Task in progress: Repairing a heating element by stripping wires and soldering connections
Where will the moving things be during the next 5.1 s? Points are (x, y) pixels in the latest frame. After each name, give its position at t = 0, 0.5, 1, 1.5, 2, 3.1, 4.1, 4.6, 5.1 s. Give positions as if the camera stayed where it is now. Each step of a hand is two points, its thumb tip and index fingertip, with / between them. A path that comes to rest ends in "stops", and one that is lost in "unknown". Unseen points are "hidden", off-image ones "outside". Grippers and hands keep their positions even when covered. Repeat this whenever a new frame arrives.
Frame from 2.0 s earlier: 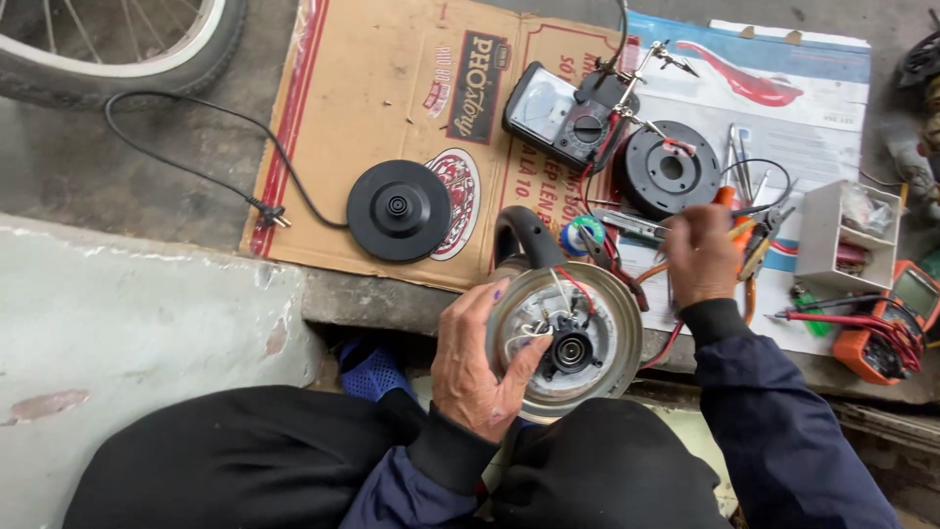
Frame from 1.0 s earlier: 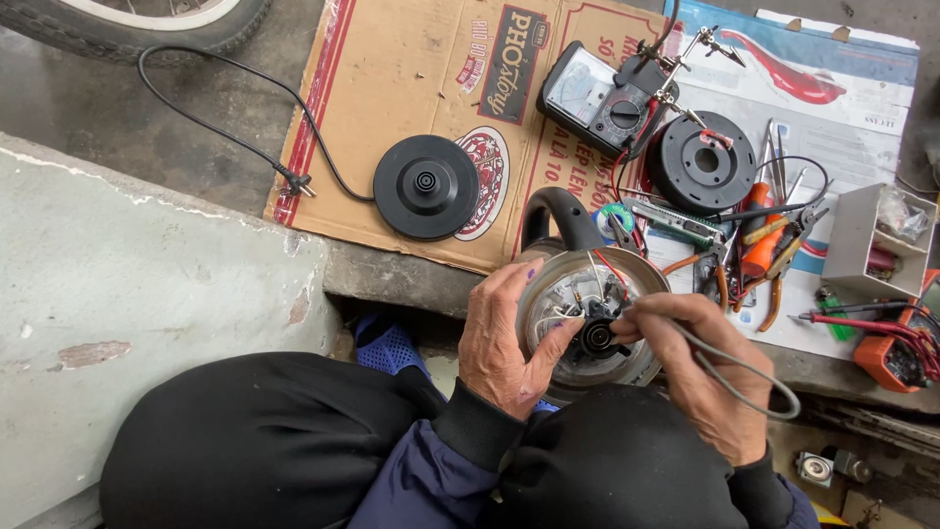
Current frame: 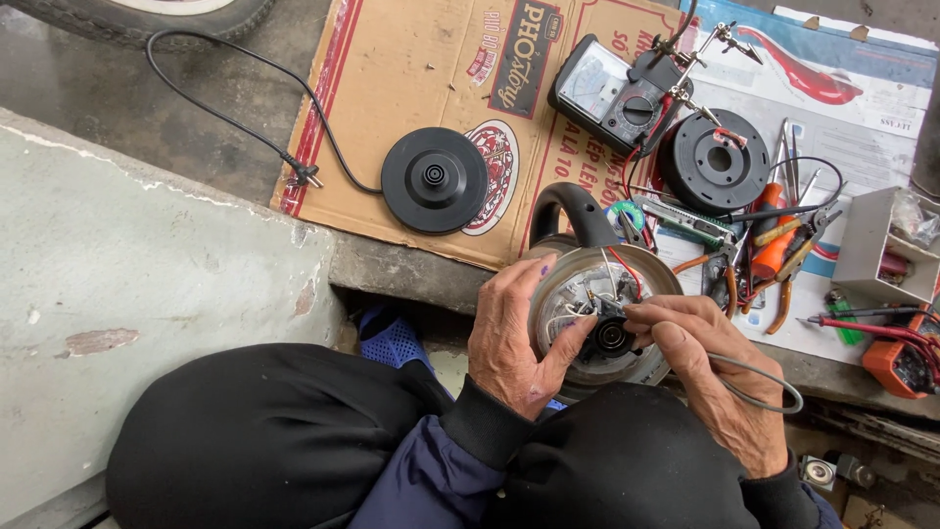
stainless steel electric kettle: (599, 309) (597, 308) (602, 305) (604, 304) (620, 300) stops
looped metal tweezers: (720, 367) (712, 359) (708, 351) (712, 346) (748, 374) (789, 355) (751, 365) (752, 378) (788, 349)
left hand: (585, 318)/(546, 258) (583, 318)/(540, 259) (582, 317)/(571, 298) (599, 321)/(580, 296) (613, 311)/(617, 318) (616, 311)/(609, 318) (611, 313)/(609, 314) (610, 313)/(610, 317) (619, 313)/(613, 312)
right hand: (663, 330)/(628, 313) (656, 326)/(621, 312) (664, 318)/(625, 311) (683, 320)/(634, 317) (746, 343)/(676, 363) (692, 345)/(699, 330) (669, 345)/(658, 336) (685, 365)/(670, 356) (698, 340)/(682, 331)

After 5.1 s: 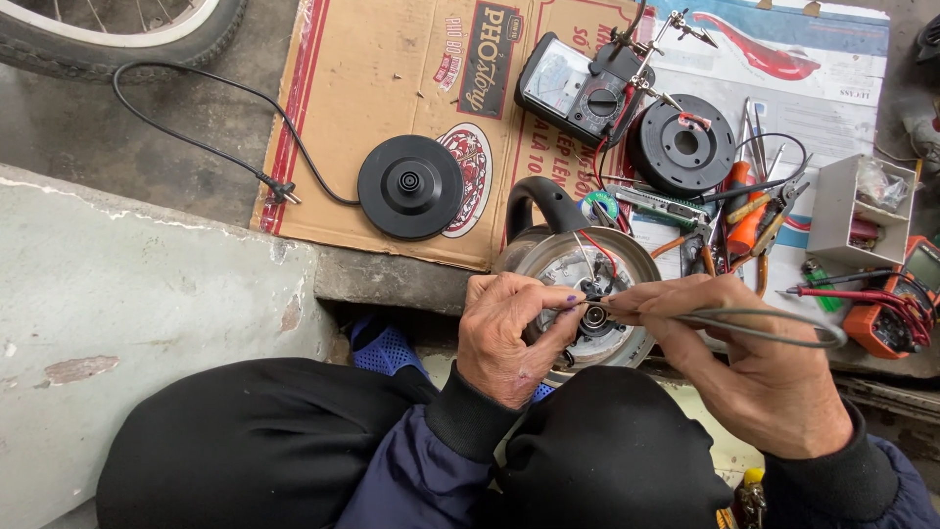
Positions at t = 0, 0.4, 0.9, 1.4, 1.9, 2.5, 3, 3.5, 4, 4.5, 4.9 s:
looped metal tweezers: (730, 322) (755, 316) (724, 320) (722, 326) (684, 319) (672, 322) (705, 317) (664, 334) (701, 309) (750, 282) (701, 255)
left hand: (582, 302)/(576, 302) (574, 298)/(565, 302) (572, 298)/(568, 300) (575, 301)/(570, 301) (576, 302)/(575, 306) (569, 302)/(568, 308) (571, 306)/(568, 303) (571, 303)/(570, 307) (573, 307)/(571, 304) (574, 299)/(561, 298) (560, 274)/(549, 281)
right hand: (650, 321)/(635, 314) (678, 308)/(662, 299) (652, 312)/(638, 312) (644, 322)/(639, 318) (622, 324)/(607, 309) (616, 328)/(597, 312) (640, 324)/(612, 316) (619, 337)/(595, 325) (642, 325)/(620, 327) (738, 283)/(706, 284) (836, 263)/(790, 242)

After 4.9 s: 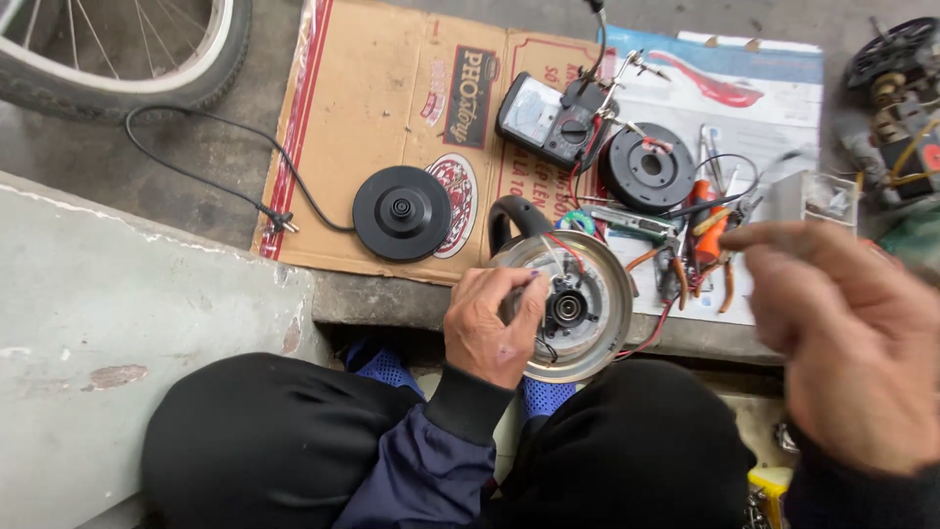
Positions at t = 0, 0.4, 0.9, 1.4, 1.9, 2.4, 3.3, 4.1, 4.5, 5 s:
stainless steel electric kettle: (562, 297) (550, 313) (568, 314) (566, 306) (590, 291) (584, 287) stops
looped metal tweezers: (666, 262) (648, 254) hidden hidden hidden hidden hidden hidden hidden hidden
left hand: (543, 281)/(534, 289) (523, 293)/(514, 296) (531, 298)/(523, 303) (486, 245)/(474, 234) (541, 249)/(527, 236) (536, 249)/(522, 234) stops
right hand: (760, 256)/(725, 241) (639, 266)/(631, 269) (546, 323)/(550, 295) (549, 296)/(548, 292) (589, 298)/(588, 292) (579, 296)/(578, 288) (584, 301)/(584, 293) (584, 295)/(586, 294) (584, 296)/(586, 295) (578, 299)/(580, 289)

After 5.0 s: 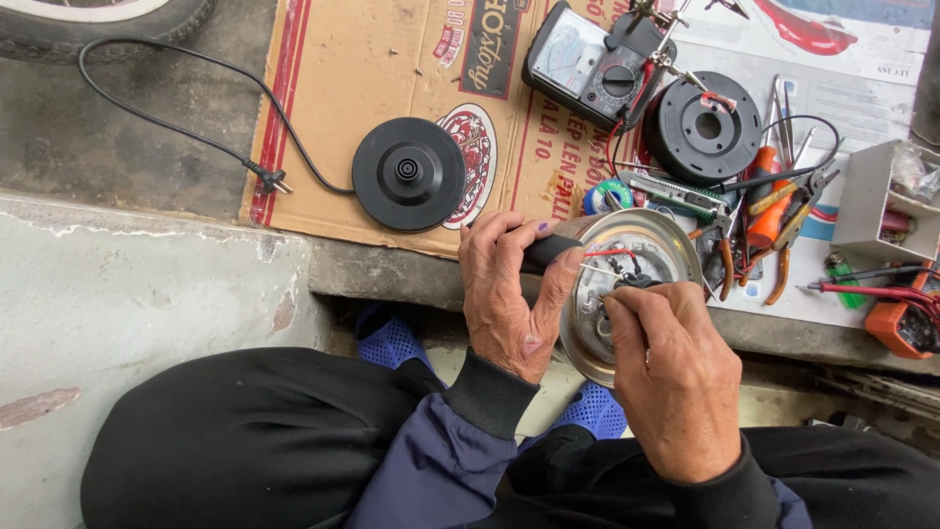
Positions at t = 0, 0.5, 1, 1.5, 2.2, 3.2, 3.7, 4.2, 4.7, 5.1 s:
stainless steel electric kettle: (620, 289) (622, 299) (620, 297) (625, 313) (617, 319) (626, 334) (626, 332) (618, 304) (596, 262) (597, 246)
red-handled long-nose pliers: hidden hidden hidden hidden hidden hidden hidden (681, 264) (708, 286) (734, 307)
left hand: (570, 254)/(547, 226) (581, 260)/(559, 232) (577, 254)/(556, 227) (554, 288)/(535, 258) (598, 375)/(594, 322) (595, 367)/(594, 337) (592, 364)/(596, 331) (582, 350)/(566, 317) (529, 304)/(493, 280) (572, 311)/(504, 285)
right hand: (613, 306)/(617, 294) (613, 311)/(614, 303) (613, 304)/(611, 299) (643, 339)/(644, 321) (623, 348)/(623, 329) (626, 350)/(624, 348) (623, 357)/(626, 345) (777, 243)/(784, 277) (631, 255)/(654, 219) (748, 295)/(728, 295)

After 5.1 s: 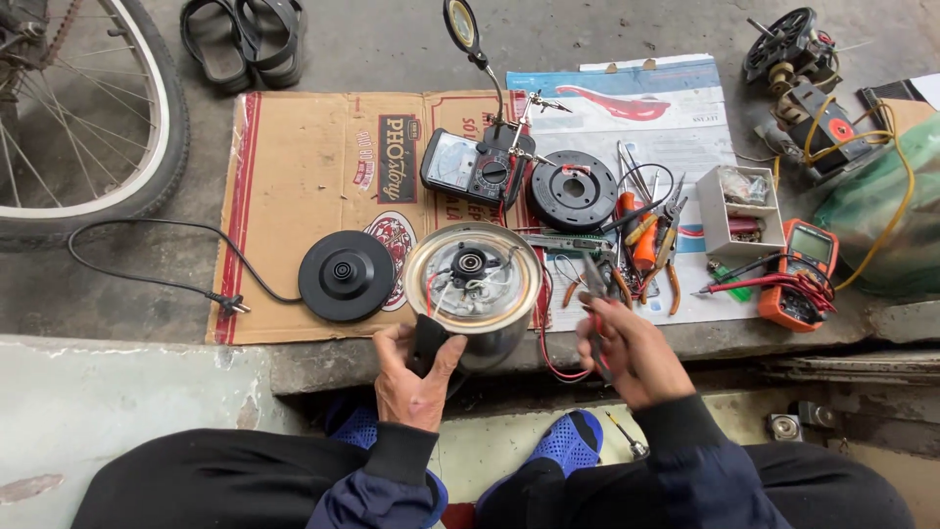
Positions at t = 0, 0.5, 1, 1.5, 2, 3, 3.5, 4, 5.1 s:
stainless steel electric kettle: (470, 291) (498, 334) (523, 350) (524, 359) stops
red-handled long-nose pliers: (596, 316) (616, 403) (621, 423) (631, 420) (640, 427) (637, 438) (641, 435) (637, 435) (633, 432)
left hand: (457, 344)/(411, 339) (504, 409)/(419, 332) (525, 425)/(453, 335) (541, 434)/(474, 338) (544, 433)/(480, 341) (539, 431)/(481, 336) (544, 437)/(486, 341) (540, 433)/(487, 340) (539, 434)/(484, 332)
right hand: (596, 303)/(587, 307) (601, 433)/(627, 453) (625, 468)/(650, 472) (640, 458)/(674, 454) (669, 470)/(674, 464) (634, 469)/(669, 466) (642, 469)/(677, 465) (635, 466)/(671, 461) (632, 466)/(664, 452)

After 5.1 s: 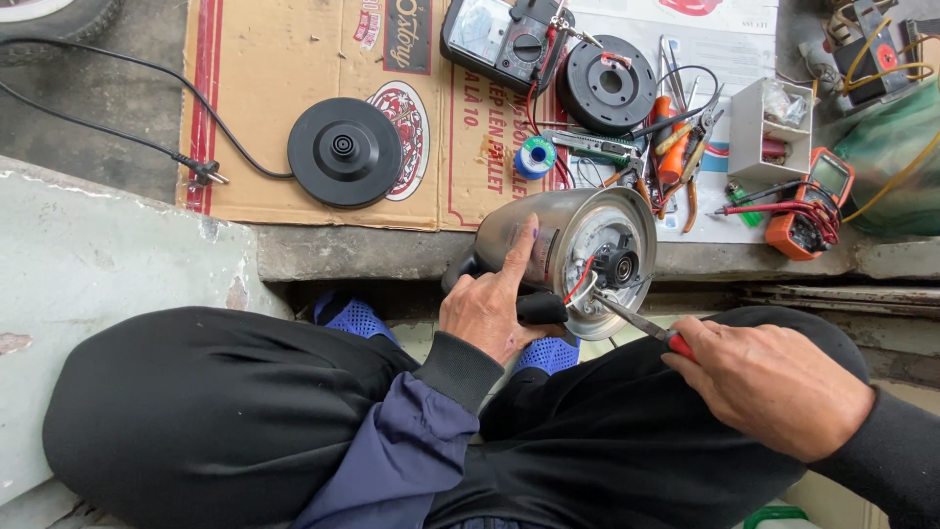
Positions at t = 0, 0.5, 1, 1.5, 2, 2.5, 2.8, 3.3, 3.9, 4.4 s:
red-handled long-nose pliers: (668, 338) (665, 343) (662, 347) (660, 344) (656, 346) (653, 345) (653, 345) (660, 348) (662, 352) (655, 361)
left hand: (571, 336)/(530, 224) (559, 330)/(535, 221) (558, 325)/(539, 215) (526, 309)/(547, 207) (498, 298)/(549, 208) (490, 296)/(543, 206) (495, 298)/(544, 205) (496, 298)/(542, 212) (512, 304)/(554, 230) (496, 309)/(551, 226)
right hand: (666, 370)/(701, 358) (662, 373)/(699, 364) (655, 376)/(696, 370) (650, 376)/(690, 370) (650, 374)/(692, 370) (644, 376)/(684, 369) (643, 377)/(682, 371) (649, 377)/(691, 374) (653, 397)/(686, 412) (648, 395)/(688, 399)

